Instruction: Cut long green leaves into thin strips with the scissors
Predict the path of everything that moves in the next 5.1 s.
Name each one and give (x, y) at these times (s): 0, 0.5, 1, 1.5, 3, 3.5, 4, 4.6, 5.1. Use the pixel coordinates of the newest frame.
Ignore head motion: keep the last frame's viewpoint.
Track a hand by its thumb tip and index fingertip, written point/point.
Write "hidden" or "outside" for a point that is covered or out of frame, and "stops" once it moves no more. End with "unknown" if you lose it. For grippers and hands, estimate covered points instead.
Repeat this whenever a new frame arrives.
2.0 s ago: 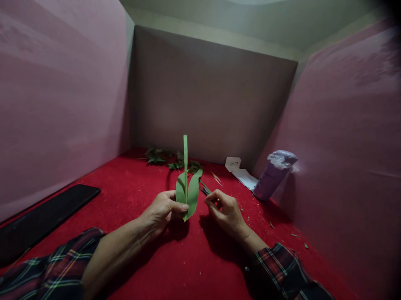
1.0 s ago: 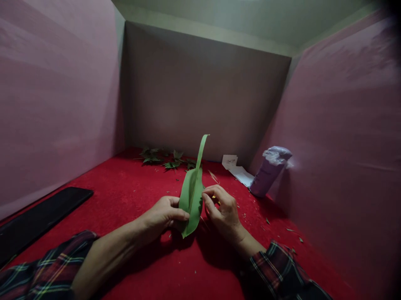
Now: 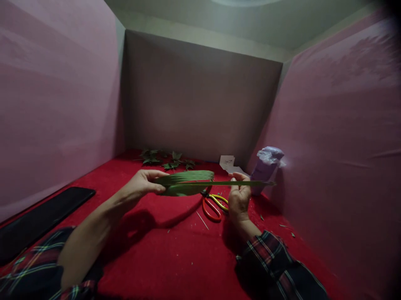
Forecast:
long green leaf: (193, 182) (159, 184) hidden hidden (189, 217) (190, 208) (190, 211) stops
red and yellow handled scissors: (212, 203) (212, 203) (212, 203) (212, 203) (212, 203) (212, 203) (212, 203) (208, 194) (210, 197)
left hand: (167, 189)/(171, 178) (144, 166)/(148, 156) unknown
right hand: (234, 179)/(235, 175) (223, 178)/(218, 185) (217, 181)/(210, 190) (198, 209)/(200, 209) (191, 201)/(192, 195) (195, 195)/(194, 186) (197, 201)/(194, 193) (218, 206)/(215, 204) (220, 206)/(215, 199)

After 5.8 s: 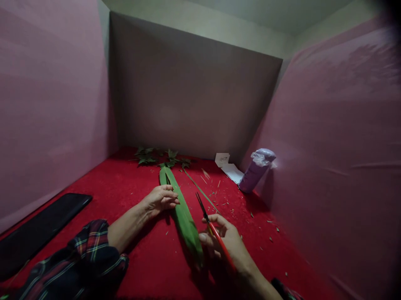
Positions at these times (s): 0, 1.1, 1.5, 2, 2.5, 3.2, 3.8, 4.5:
long green leaf: (182, 215) (186, 209) stops
red and yellow handled scissors: (214, 231) (219, 254) (217, 261) (214, 260) (211, 258) (211, 255) (209, 252) (207, 249)
left hand: (181, 196)/(176, 188) (193, 220)/(193, 209) (192, 222)/(191, 209) (192, 222)/(186, 208) (191, 222)/(187, 206) stops
right hand: (199, 235)/(207, 222) (209, 273)/(215, 256) (211, 281)/(216, 270) (207, 279)/(210, 264) (203, 271)/(208, 262) (200, 272)/(208, 260) (202, 260)/(208, 259) (200, 255)/(205, 257)

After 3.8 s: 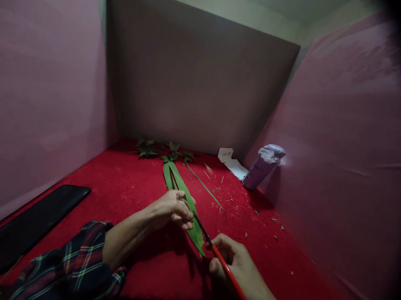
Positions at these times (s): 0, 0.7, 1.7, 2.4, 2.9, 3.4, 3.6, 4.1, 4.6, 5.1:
long green leaf: (189, 204) (189, 204) (189, 205) (187, 205) (189, 205) (190, 207) (192, 210) stops
red and yellow handled scissors: (217, 253) (215, 250) (212, 247) (209, 242) (209, 240) (208, 244) (208, 242) (205, 245) (208, 243) (207, 242)
left hand: (194, 218)/(193, 201) (195, 219)/(194, 201) (194, 220)/(194, 204) (195, 223)/(196, 204) (191, 201)/(189, 202) (191, 203)/(188, 204) (191, 204)/(189, 205) (192, 202)/(188, 205) (191, 203)/(188, 205) (193, 205)/(190, 209)
right hand: (209, 261)/(213, 258) (207, 257)/(210, 256) (201, 251)/(205, 254) (201, 241)/(200, 249) (200, 240)/(201, 248) (197, 243)/(200, 249) (198, 243)/(200, 249) (193, 246)/(198, 248) (198, 243)/(199, 247) (195, 241)/(200, 243)

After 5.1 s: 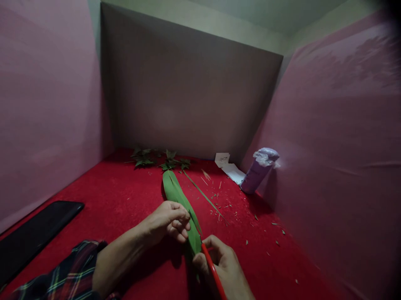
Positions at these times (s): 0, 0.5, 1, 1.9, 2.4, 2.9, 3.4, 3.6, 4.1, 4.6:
left hand: (191, 216)/(188, 219) (189, 217)/(188, 220) (189, 218)/(188, 221) (188, 219)/(188, 222) (188, 222)/(189, 224) (188, 205)/(186, 210) (187, 202)/(184, 207) (187, 202)/(184, 207) (188, 204)/(184, 210) (189, 206)/(186, 211)
right hand: (194, 254)/(200, 256) (195, 261)/(200, 257) (196, 255)/(199, 257) (195, 253)/(198, 258) (196, 249)/(197, 256) (196, 251)/(198, 256) (193, 259)/(196, 260) (193, 262)/(196, 261) (195, 263)/(196, 262) (196, 259)/(198, 261)

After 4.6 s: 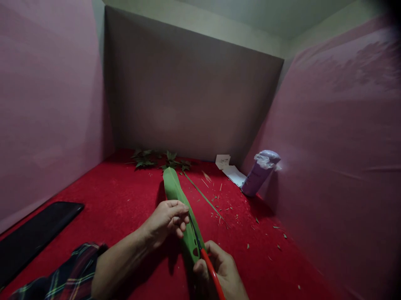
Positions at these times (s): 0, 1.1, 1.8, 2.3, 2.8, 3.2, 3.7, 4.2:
red and yellow handled scissors: (204, 255) (205, 255) (205, 255) (207, 259) (203, 223) (201, 204) (194, 206) (190, 205)
left hand: (190, 208)/(187, 214) (192, 207)/(187, 216) (190, 206)/(189, 213) (183, 201)/(180, 203) (176, 197)/(176, 196) (181, 197)/(178, 190) (181, 201)/(181, 201) (181, 199)/(181, 202)

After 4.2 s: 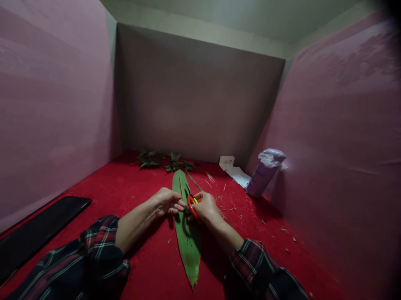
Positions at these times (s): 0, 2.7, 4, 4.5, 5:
long green leaf: (187, 227) (182, 222) (181, 222) (179, 219) (178, 215)
red and yellow handled scissors: (192, 203) (198, 201) (200, 199) (198, 201) (196, 202)
left hand: (183, 197)/(183, 200) (183, 189)/(184, 188) (185, 194)/(183, 191) unknown
right hand: (187, 208)/(192, 199) (191, 199)/(195, 194) (192, 196)/(196, 193) (191, 196)/(197, 192) (185, 200)/(192, 194)

